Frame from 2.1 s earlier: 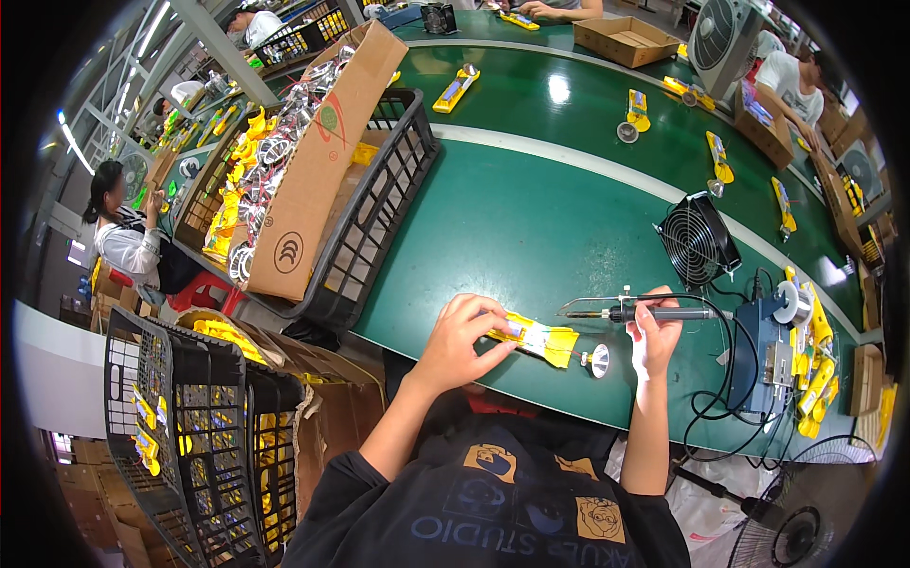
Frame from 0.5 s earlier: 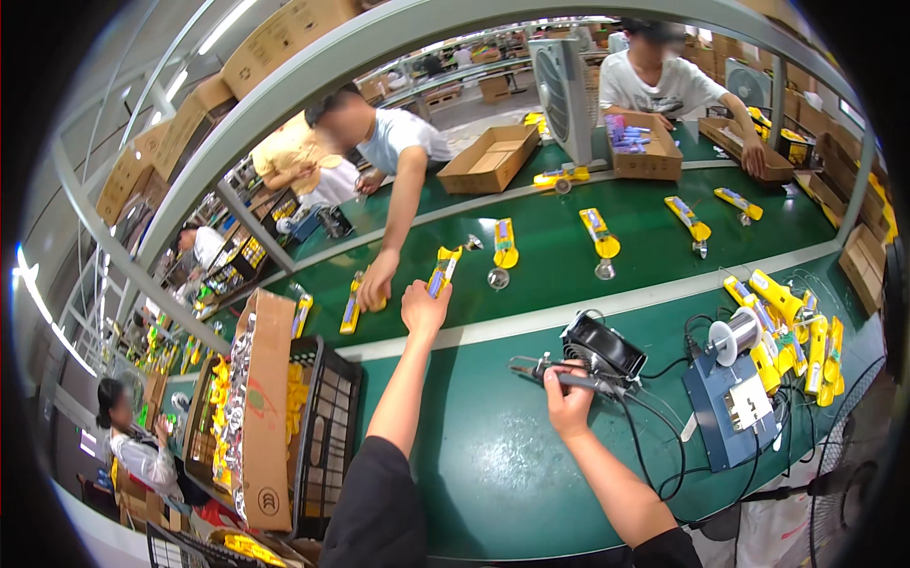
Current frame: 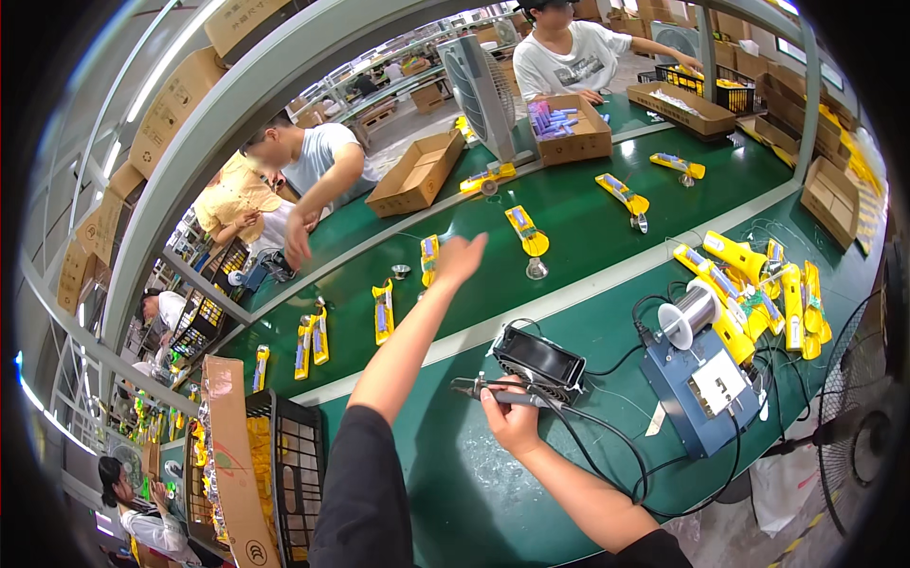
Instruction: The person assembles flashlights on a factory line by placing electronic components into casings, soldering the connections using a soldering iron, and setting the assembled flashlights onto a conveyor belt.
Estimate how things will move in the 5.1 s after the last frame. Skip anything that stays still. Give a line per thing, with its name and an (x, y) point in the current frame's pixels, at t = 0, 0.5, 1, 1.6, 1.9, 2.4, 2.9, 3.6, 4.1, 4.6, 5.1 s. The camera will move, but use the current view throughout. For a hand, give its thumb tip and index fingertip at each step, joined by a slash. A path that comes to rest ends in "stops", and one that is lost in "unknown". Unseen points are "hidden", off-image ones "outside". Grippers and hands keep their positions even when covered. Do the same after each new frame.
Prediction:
soldering iron: (509, 396) (508, 398) (511, 388) (515, 382) (520, 384) (516, 379) (522, 380) (526, 378) (520, 383) stops
yellow flashlight assembly: (526, 231) (516, 242) (417, 329) (470, 563) outside (467, 565) outside (431, 538) (434, 529) (435, 526) (430, 532)
left hand: (480, 240)/(465, 257) (521, 259)/(507, 249) (390, 352)/(388, 322) (433, 539)/(454, 517) (449, 544)/(460, 529) (444, 535)/(456, 530) (424, 527)/(418, 517) (433, 564)/(408, 530) (434, 535)/(429, 528) (437, 535)/(434, 531) (421, 534)/(415, 521)
right hand: (482, 393)/(485, 393) (480, 393)/(486, 395) (482, 387)/(488, 389) (487, 383)/(494, 386) (494, 381)/(501, 386) (490, 379)/(498, 384) (493, 381)/(500, 386) (500, 377)/(507, 381) (488, 386)/(496, 389) stops

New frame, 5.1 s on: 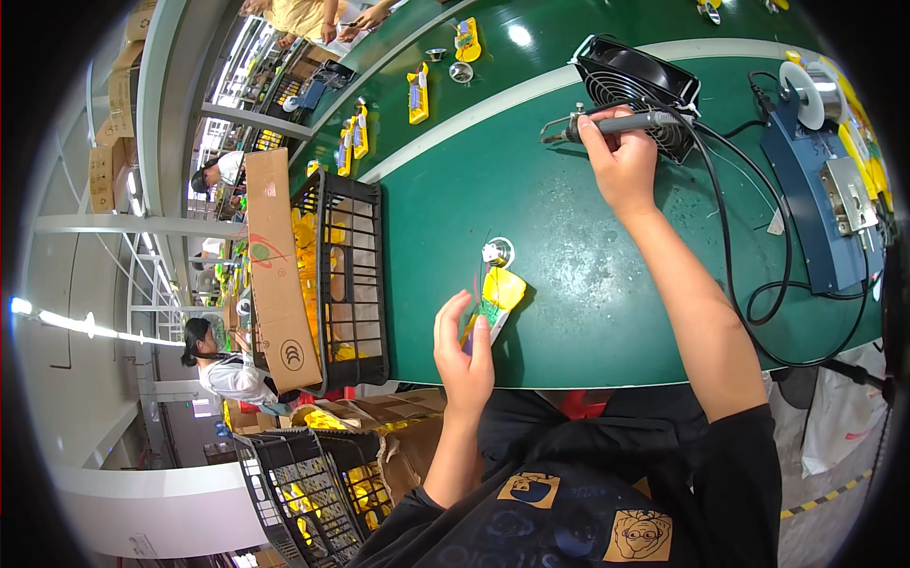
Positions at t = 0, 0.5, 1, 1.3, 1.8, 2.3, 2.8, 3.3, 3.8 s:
soldering iron: (614, 125) (617, 126) (620, 127) (621, 127) (626, 124) (633, 116) (617, 127) (599, 214) (580, 254)
yellow flashlight assembly: (491, 311) (496, 308) (498, 310) (500, 315) (513, 331) stops
left hand: (483, 320)/(477, 302) (500, 315)/(477, 292) (505, 326)/(474, 294) (504, 335)/(474, 304) (506, 351)/(497, 332) (513, 349)/(508, 342) (512, 350)/(507, 346) stops
right hand: (580, 119)/(591, 129) (584, 121)/(592, 130) (586, 121)/(594, 130) (591, 120)/(600, 128) (597, 118)/(604, 123) (615, 105)/(622, 109) (605, 108)/(610, 109) (582, 208)/(591, 202) (561, 269)/(568, 262)

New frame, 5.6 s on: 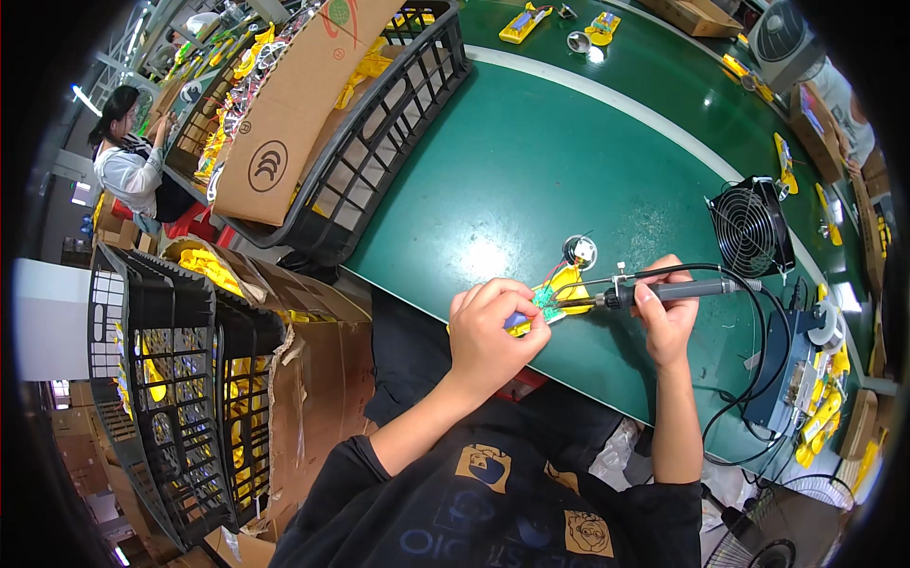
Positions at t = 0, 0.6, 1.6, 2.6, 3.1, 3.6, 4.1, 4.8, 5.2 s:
soldering iron: (663, 293) (690, 272) (694, 272) (674, 282) (666, 285) (663, 285) (661, 285) (676, 277) (715, 265)
yellow flashlight assembly: (540, 305) (543, 306) (520, 305) (536, 300) (535, 301) hidden hidden (535, 302) (534, 301)
left hand: (533, 317)/(527, 317) (531, 319)/(531, 312) (460, 367)/(472, 353) (525, 323)/(520, 320) (527, 320)/(522, 319) unknown
right hand: (639, 289)/(645, 285) (686, 259)/(687, 260) (695, 260)/(692, 257) (661, 271)/(665, 273) (646, 281)/(651, 282) (644, 282)/(648, 281) (640, 283)/(644, 282) (666, 267)/(669, 267) (718, 251)/(718, 251)

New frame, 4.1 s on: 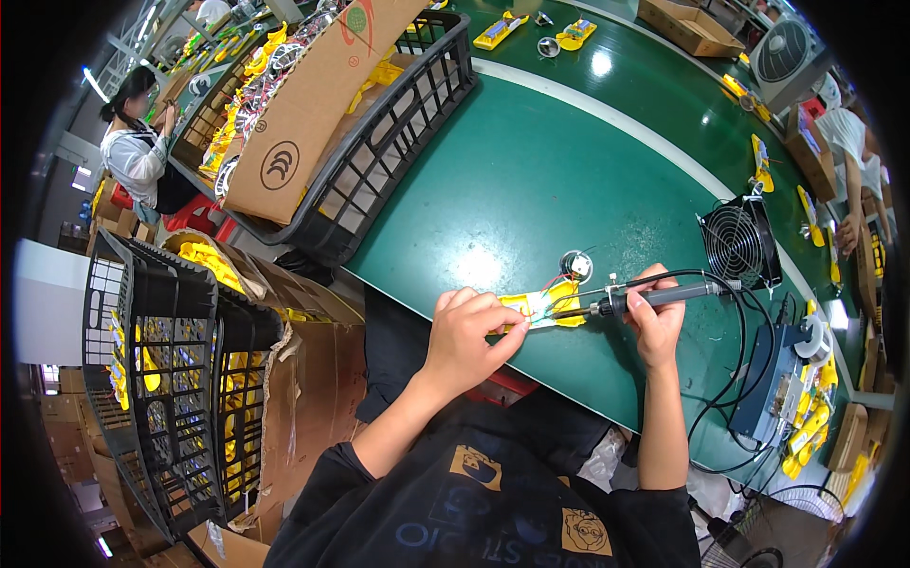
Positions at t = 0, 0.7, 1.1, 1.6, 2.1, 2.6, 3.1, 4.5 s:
soldering iron: (651, 297) (666, 290) (704, 280) (697, 280) (689, 278) (686, 280) (687, 267) (697, 263)
yellow flashlight assembly: hidden (528, 310) (529, 309) (546, 234) (620, 66) (590, 57) stops
yellow flashlight assembly: (574, 34) (574, 34) (574, 34) (574, 34) (574, 34) (558, 26) (568, 35) (549, 268)
right hand: (631, 294)/(635, 294) (656, 280)/(659, 280) (707, 266)/(708, 267) (684, 258)/(684, 263) (677, 259)/(681, 262) (677, 264)/(678, 268) (678, 249)/(678, 256) (690, 245)/(686, 250)

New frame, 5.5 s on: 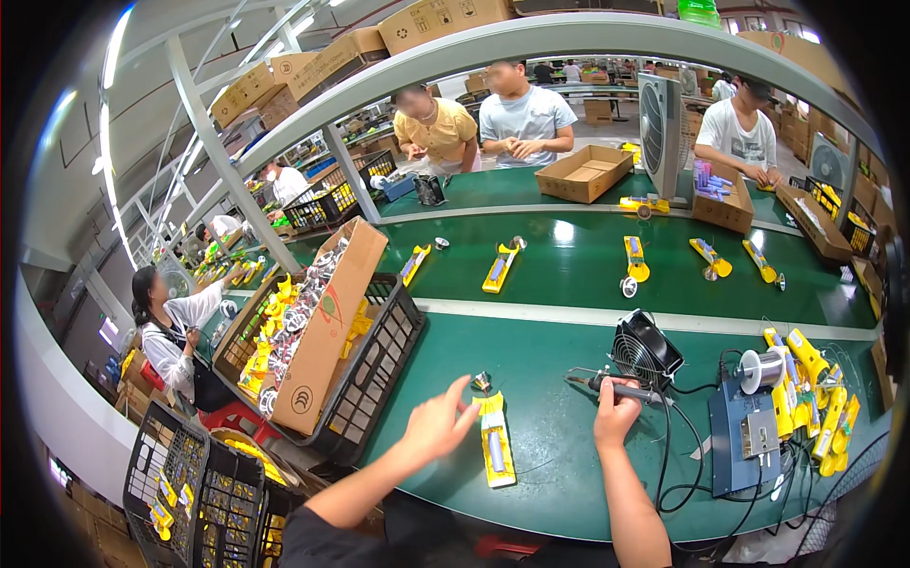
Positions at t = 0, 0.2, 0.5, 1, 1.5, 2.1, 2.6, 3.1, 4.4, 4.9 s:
soldering iron: (621, 389) (620, 387) (632, 397) (634, 396) (624, 380) (644, 400) (636, 405) (632, 408) (586, 444) (581, 441)
yellow flashlight assembly: (495, 440) (495, 440) (501, 434) (491, 436) (479, 438) (499, 460) (507, 462) (504, 464) stops
left hand: (476, 408)/(465, 380) (468, 443)/(456, 424) (523, 449)/(493, 431) (487, 465)/(474, 437) (460, 444)/(460, 432) (492, 473)/(489, 444) (499, 471)/(501, 462) (501, 481)/(500, 473) (499, 479)/(494, 476) (498, 478)/(493, 476)
right hand: (605, 378)/(606, 384) (608, 378)/(609, 382) (620, 387)/(621, 390) (624, 388)/(624, 390) (609, 369)/(613, 374) (636, 388)/(639, 388) (635, 394)/(639, 393) (626, 397)/(633, 398) (573, 447)/(581, 442) (567, 442)/(580, 439)

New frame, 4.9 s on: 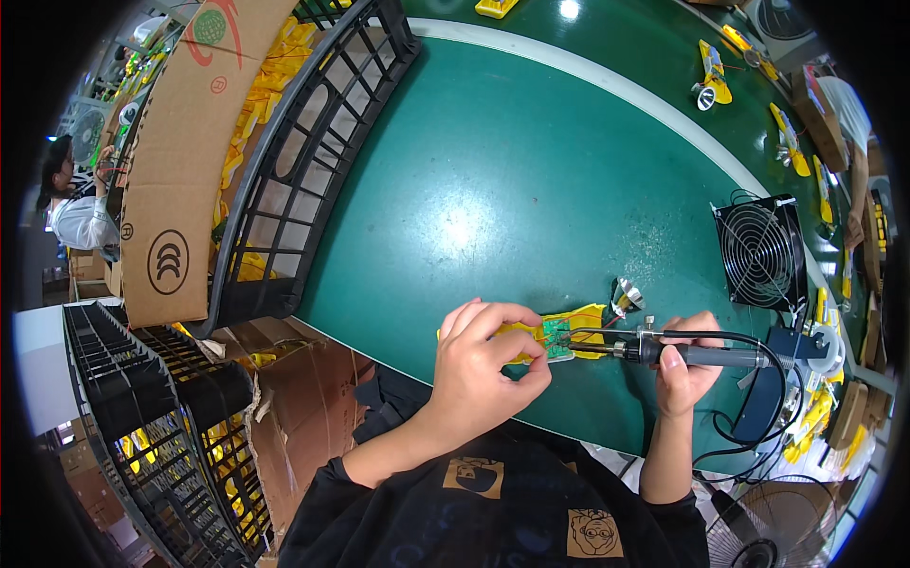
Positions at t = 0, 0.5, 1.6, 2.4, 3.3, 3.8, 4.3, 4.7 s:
soldering iron: (681, 354) (680, 353) (719, 320) (704, 342) (687, 346) (685, 344) (686, 344) (703, 344)
left hand: (532, 356)/(528, 356) (532, 355)/(528, 357) (450, 406)/(472, 385) (519, 362)/(516, 360) stops
right hand: (666, 351)/(672, 341) (665, 350)/(672, 339) (724, 308)/(724, 306) (696, 332)/(698, 323) (666, 339)/(672, 334) (666, 341)/(671, 333) (666, 341)/(672, 331) (694, 338)/(697, 328)

